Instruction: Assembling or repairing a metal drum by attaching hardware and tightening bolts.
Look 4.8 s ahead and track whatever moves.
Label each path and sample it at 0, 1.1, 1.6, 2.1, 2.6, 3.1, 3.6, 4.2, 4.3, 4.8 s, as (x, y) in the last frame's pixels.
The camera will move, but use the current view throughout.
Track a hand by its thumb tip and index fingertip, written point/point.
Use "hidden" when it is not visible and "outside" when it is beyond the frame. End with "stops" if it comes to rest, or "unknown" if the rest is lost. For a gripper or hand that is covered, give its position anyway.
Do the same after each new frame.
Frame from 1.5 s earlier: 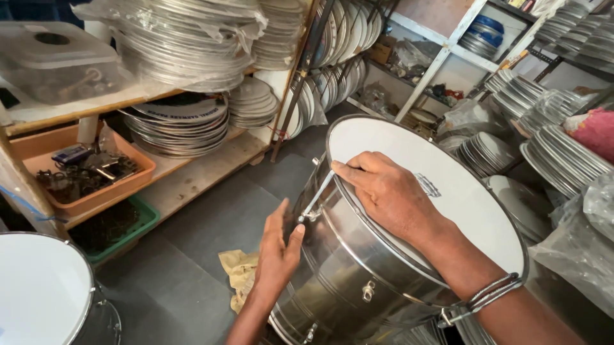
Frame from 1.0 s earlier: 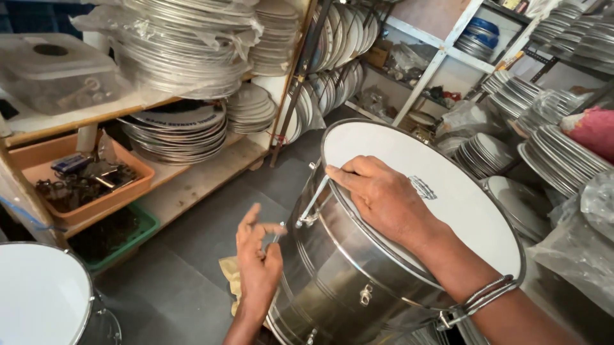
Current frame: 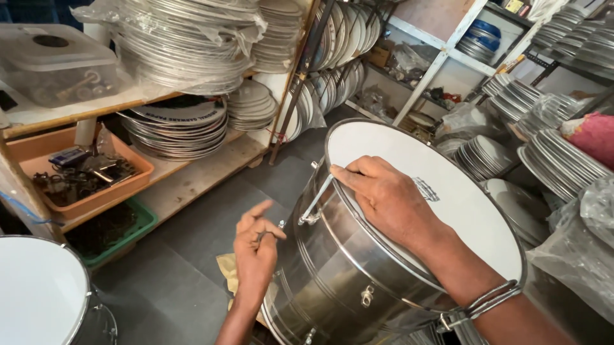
left hand: (271, 239)/(285, 224) (303, 228)/(299, 212) (300, 225)/(295, 208) (303, 226)/(302, 212) (301, 225)/(295, 215) (301, 225)/(298, 212) (301, 224)/(299, 213) (303, 222)/(303, 209) (303, 222)/(302, 211) (303, 218)/(299, 213)
right hand: (353, 187)/(332, 171) (353, 183)/(333, 169) (354, 184)/(332, 168) (352, 185)/(333, 169) (355, 185)/(333, 170) (353, 185)/(332, 169) (353, 185)/(331, 169) (358, 184)/(336, 167) (360, 181)/(337, 158) (354, 179)/(332, 164)

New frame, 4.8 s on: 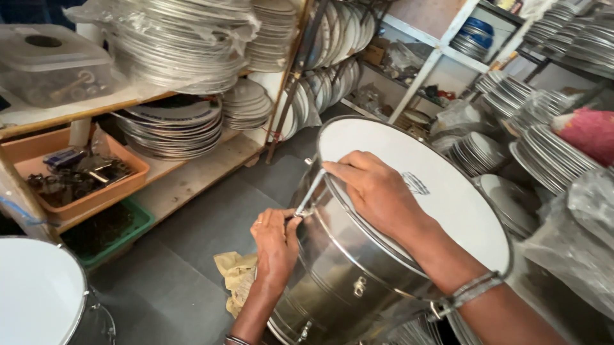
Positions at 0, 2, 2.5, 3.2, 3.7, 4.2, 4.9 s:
small metal nut: (296, 215) (300, 231) stops
right hand: (346, 180)/(325, 165) outside outside outside outside outside outside

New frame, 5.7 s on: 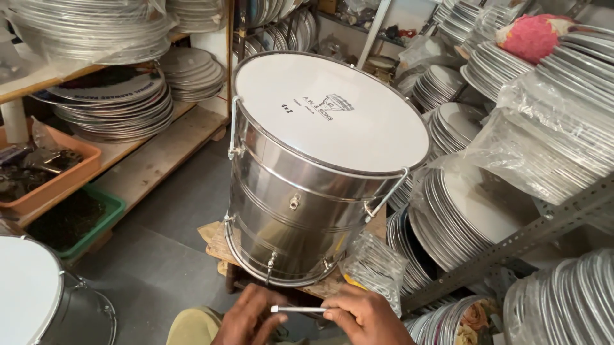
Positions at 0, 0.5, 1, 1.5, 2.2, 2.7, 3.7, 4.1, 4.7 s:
metal hook bolt: (301, 310) (302, 310) (313, 324) (324, 332) (296, 334) (315, 285) (336, 190) (320, 182) (317, 180)
small metal nut: (274, 309) (275, 309) (279, 321) hidden hidden hidden hidden hidden hidden
left hand: (282, 316)/(277, 295) (282, 317)/(280, 305) (282, 322)/(282, 321) (286, 316)/(292, 338) outside (218, 300)/(235, 312) (302, 214)/(301, 194) (290, 218)/(286, 206) (303, 204)/(302, 187)
right hand: (327, 314)/(326, 307) (331, 316)/(329, 309) (345, 333)/(342, 321) outside/(353, 327) (347, 332)/(334, 317) (373, 275)/(348, 262) (362, 169)/(360, 149) (346, 153)/(345, 138) (333, 164)/(332, 151)

